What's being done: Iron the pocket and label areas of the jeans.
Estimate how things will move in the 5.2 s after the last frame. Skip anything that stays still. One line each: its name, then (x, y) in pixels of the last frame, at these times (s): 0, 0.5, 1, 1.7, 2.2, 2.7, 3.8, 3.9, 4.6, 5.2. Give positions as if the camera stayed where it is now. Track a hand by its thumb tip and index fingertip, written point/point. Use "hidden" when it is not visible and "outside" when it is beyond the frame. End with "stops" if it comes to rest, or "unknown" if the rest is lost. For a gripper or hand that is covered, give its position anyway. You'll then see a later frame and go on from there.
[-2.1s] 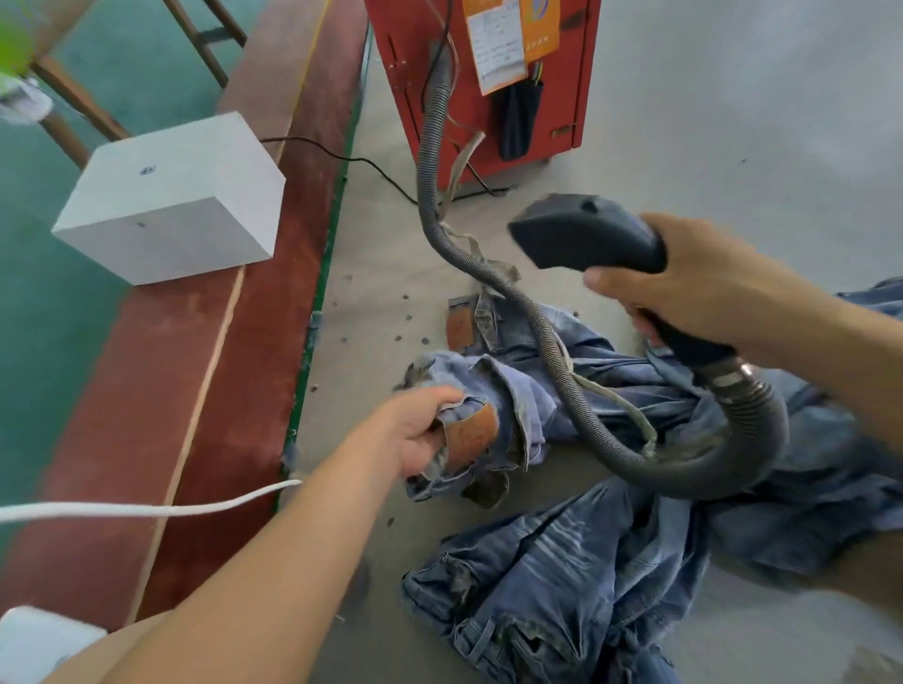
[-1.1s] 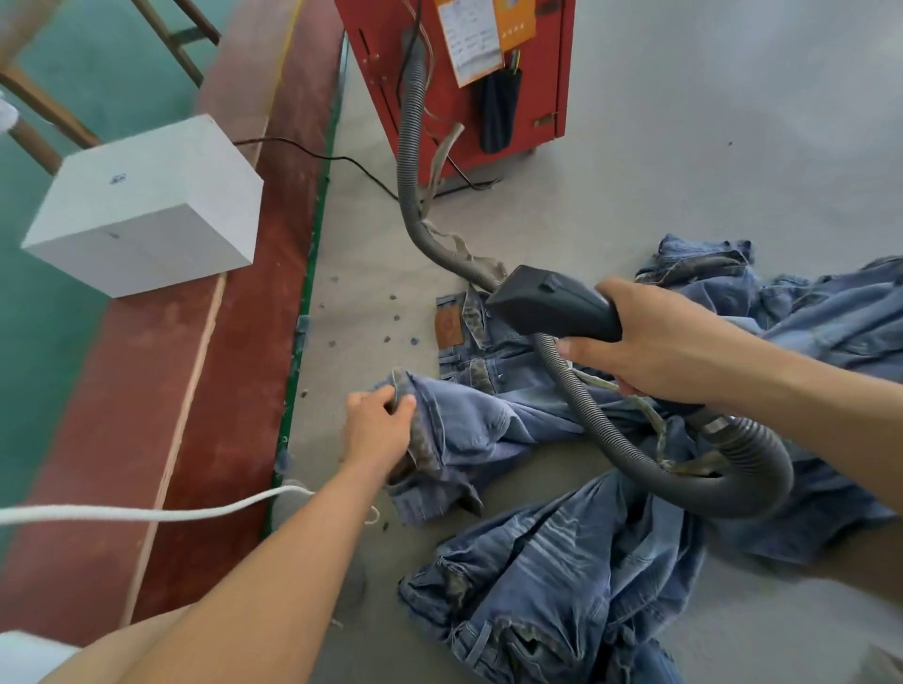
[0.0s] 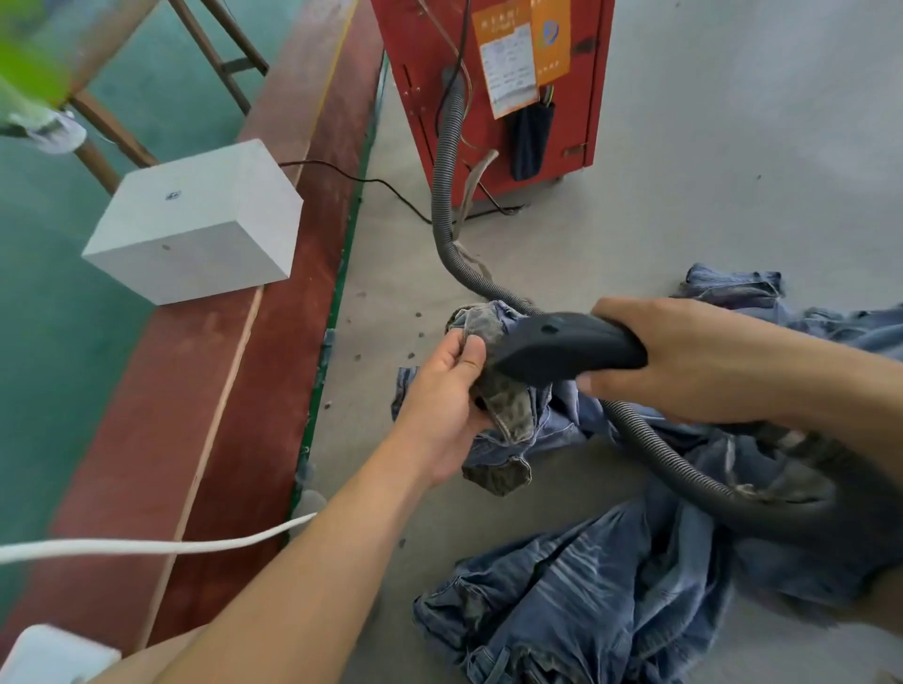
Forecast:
black handheld nozzle with gray hose: (571, 347) (581, 302) (605, 323) (597, 370) (568, 375) (609, 329) (587, 349) (575, 353) (591, 353) (603, 370)
blue jeans with brown label: (511, 409) (530, 402) (500, 450) (517, 433) (499, 435) (492, 417) (511, 441) (522, 439) (482, 423) (502, 424)
left hand: (477, 340)/(500, 343) (466, 336)/(489, 339) (420, 404)/(410, 398) (441, 444)/(451, 436) (456, 416)/(473, 409) (438, 382)/(456, 375) (486, 418)/(508, 381) (496, 425)/(521, 388) (440, 375)/(451, 352) (497, 419)/(446, 384)
right hand: (581, 376)/(599, 358) (573, 332)/(583, 322) (601, 351)/(619, 337) (598, 395)/(617, 373) (569, 422)/(577, 423) (606, 360)/(636, 350) (586, 369)/(630, 387) (575, 371)/(614, 388) (597, 380)/(628, 385) (613, 393)/(638, 391)

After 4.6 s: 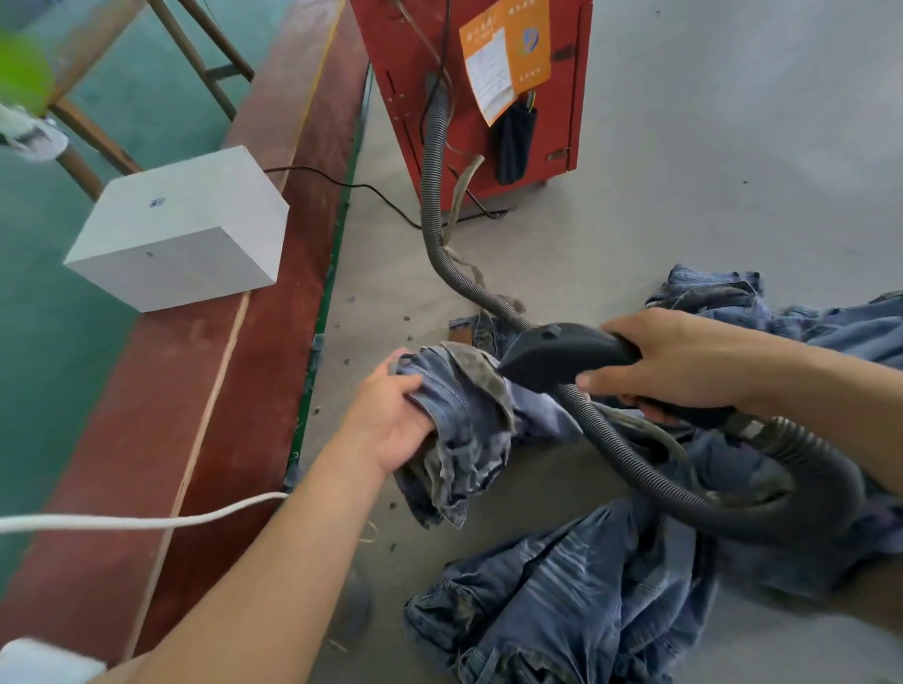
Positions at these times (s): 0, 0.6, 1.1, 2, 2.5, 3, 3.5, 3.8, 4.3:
black handheld nozzle with gray hose: (571, 353) (584, 370) (579, 387) (562, 201) (593, 320) (593, 191) (660, 279) (673, 229) (675, 239)
blue jeans with brown label: (466, 423) (481, 426) (473, 433) (546, 503) (582, 505) (610, 526) (546, 554) stops
blue jeans with brown label: (484, 336) (484, 336) (484, 336) (484, 336) (484, 336) (484, 336) (533, 317) (537, 276) (549, 263)
left hand: (426, 378)/(437, 354) (483, 421)/(433, 386) (456, 374)/(470, 378) (596, 547)/(600, 540) (510, 503)/(481, 471) (527, 509)/(522, 518) (526, 410)/(498, 420) (476, 284)/(473, 300) (474, 304)/(456, 307)
right hand: (577, 379)/(608, 384) (594, 392)/(618, 390) (585, 411)/(602, 403) (590, 240)/(585, 180) (633, 348)/(615, 310) (647, 206)/(620, 147) (682, 295)/(688, 283) (688, 256)/(707, 239) (691, 259)/(711, 244)

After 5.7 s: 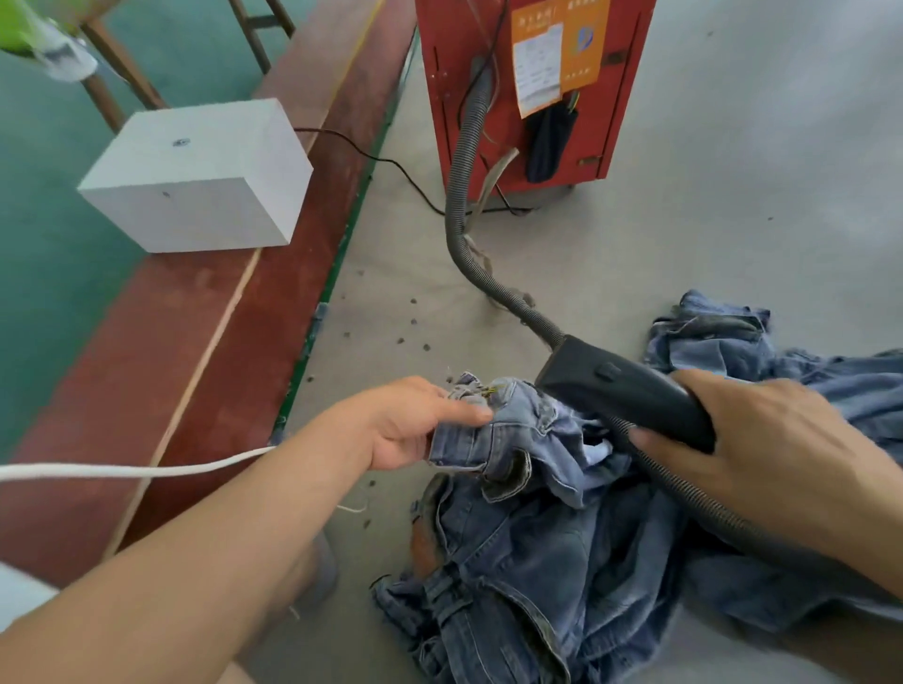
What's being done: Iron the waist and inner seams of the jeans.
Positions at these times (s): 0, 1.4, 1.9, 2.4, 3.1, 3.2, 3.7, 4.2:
black handheld nozzle with gray hose: (628, 394) (668, 382) (721, 350) (677, 410) (671, 406) (640, 404) (625, 402) (588, 459)
blue jeans with brown label: (522, 444) (559, 411) (558, 417) (548, 416) (567, 420) (579, 434) (534, 421) (549, 499)
left hand: (489, 417)/(492, 419) (526, 368)/(526, 348) (516, 375)/(517, 393) (487, 352)/(517, 374) (536, 350)/(553, 375) (547, 352)/(566, 376) (472, 352)/(519, 370) (477, 392)/(565, 438)
right hand: (624, 433)/(666, 424) (677, 430)/(690, 393) (730, 389)/(739, 359) (693, 442)/(695, 411) (687, 439)/(691, 410) (656, 438)/(674, 414) (639, 441)/(635, 404) (617, 494)/(616, 454)

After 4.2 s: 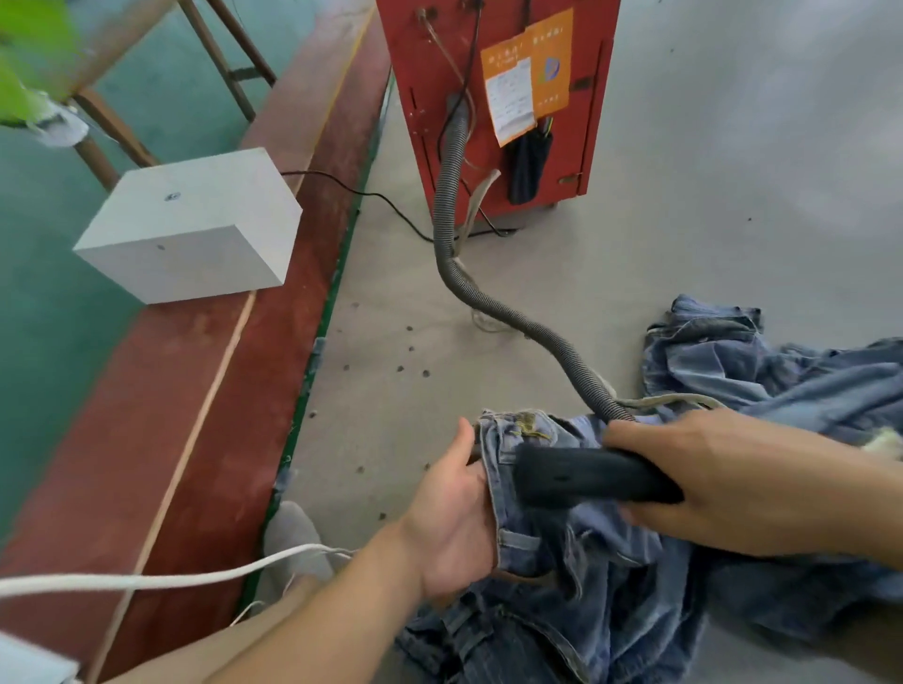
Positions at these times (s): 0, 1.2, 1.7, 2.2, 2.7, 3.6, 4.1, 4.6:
black handheld nozzle with gray hose: (593, 477) (628, 417) (647, 433) (653, 425) (598, 463) (606, 410) (646, 396) (612, 401)
blue jeans with brown label: (557, 522) (574, 522) (575, 518) (568, 535) (577, 537) (570, 548) (552, 544) (534, 530)
left hand: (478, 417)/(569, 456) (521, 516)/(565, 506) (524, 460)/(585, 462) (525, 486)/(557, 476) (525, 441)/(562, 441) (533, 505)/(572, 463) (534, 478)/(540, 493) (487, 458)/(510, 474)
right hand: (624, 511)/(620, 470) (652, 456)/(650, 428) (674, 476)/(659, 433) (670, 480)/(661, 430) (615, 491)/(635, 478) (604, 427)/(640, 443) (644, 405)/(675, 423) (628, 427)/(619, 379)

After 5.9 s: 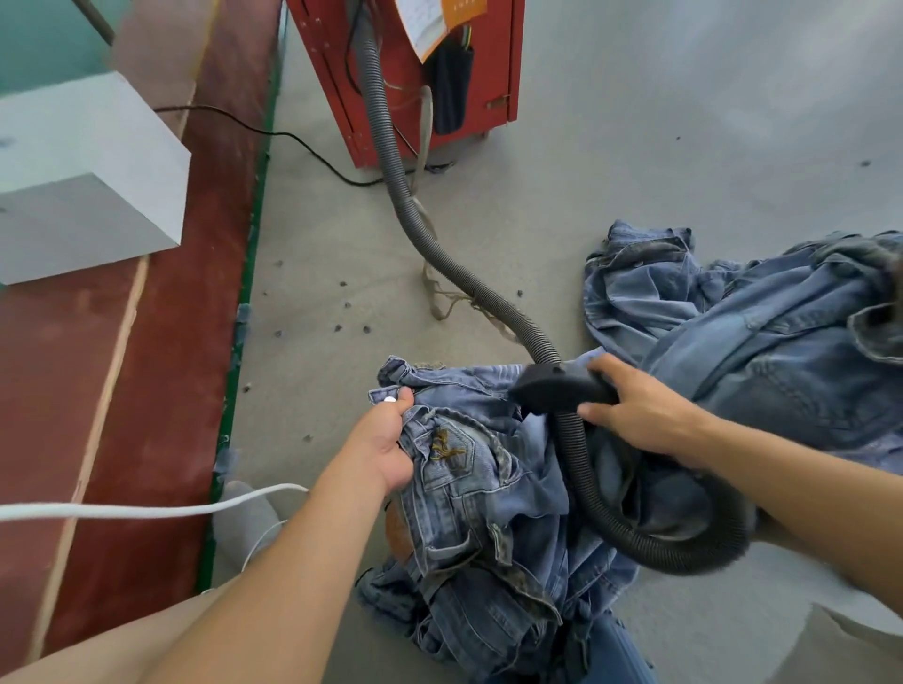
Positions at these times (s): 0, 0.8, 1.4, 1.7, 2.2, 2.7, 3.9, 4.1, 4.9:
black handheld nozzle with gray hose: (564, 389) (547, 293) (644, 331) (576, 359) (573, 325) (615, 338) (583, 336) (610, 320) (577, 339)
blue jeans with brown label: (473, 465) (475, 469) (521, 487) (533, 512) (521, 499) (507, 489) (516, 498) (512, 489) (519, 499)
left hand: (415, 391)/(446, 403) (445, 410)/(460, 403) (541, 409)/(529, 372) (524, 444)/(554, 372) (480, 333)/(544, 366) (509, 378)/(484, 355) (537, 375)/(520, 352) (529, 363)/(511, 348) (540, 387)/(527, 347)
right hand: (576, 406)/(576, 381) (559, 315)/(566, 288) (641, 362)/(657, 336) (577, 387)/(601, 374) (568, 345)/(594, 352) (610, 361)/(640, 359) (584, 355)/(617, 354) (607, 341)/(643, 342) (577, 361)/(609, 349)

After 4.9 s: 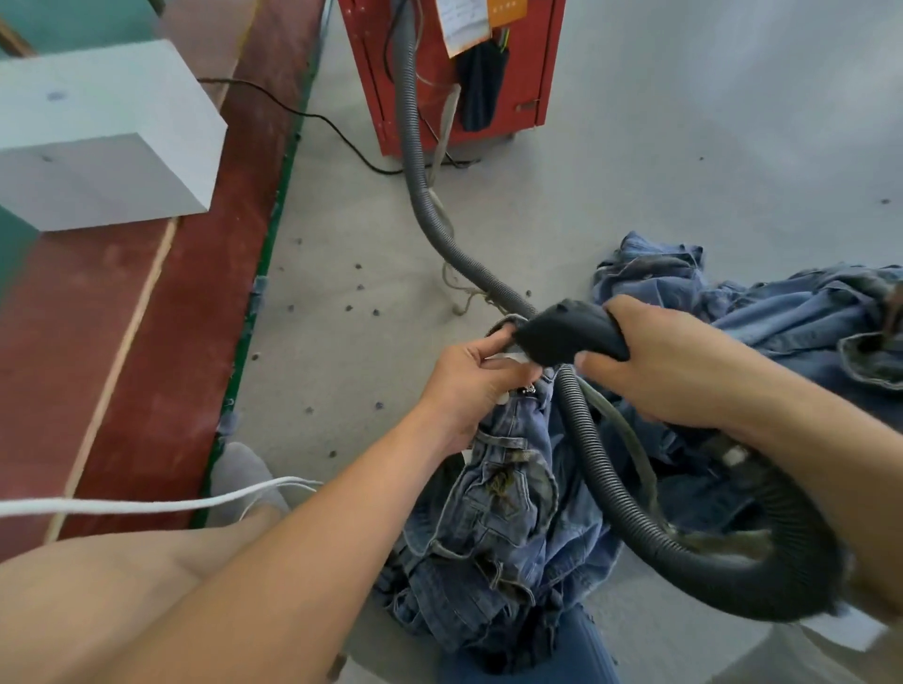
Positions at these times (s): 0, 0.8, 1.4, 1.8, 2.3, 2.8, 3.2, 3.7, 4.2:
black handheld nozzle with gray hose: (576, 331) (609, 278) (629, 274) (602, 310) (629, 299) (636, 300) (631, 298) (636, 306) (647, 316)
blue jeans with brown label: (505, 479) (494, 466) (511, 449) (545, 442) (548, 408) (521, 425) (506, 398) (517, 381) (495, 353)
left hand: (537, 377)/(529, 338) (480, 333)/(508, 341) (528, 380)/(531, 351) (564, 371)/(522, 354) (534, 414)/(474, 379) (488, 344)/(494, 364) (615, 432)/(587, 417) (592, 374)/(601, 368) (575, 347)/(578, 316)
right hand: (574, 352)/(605, 343) (596, 298)/(618, 299) (602, 304)/(626, 319) (582, 357)/(599, 343) (600, 341)/(614, 330) (616, 340)/(620, 328) (601, 339)/(615, 321) (609, 331)/(621, 327) (640, 347)/(670, 369)

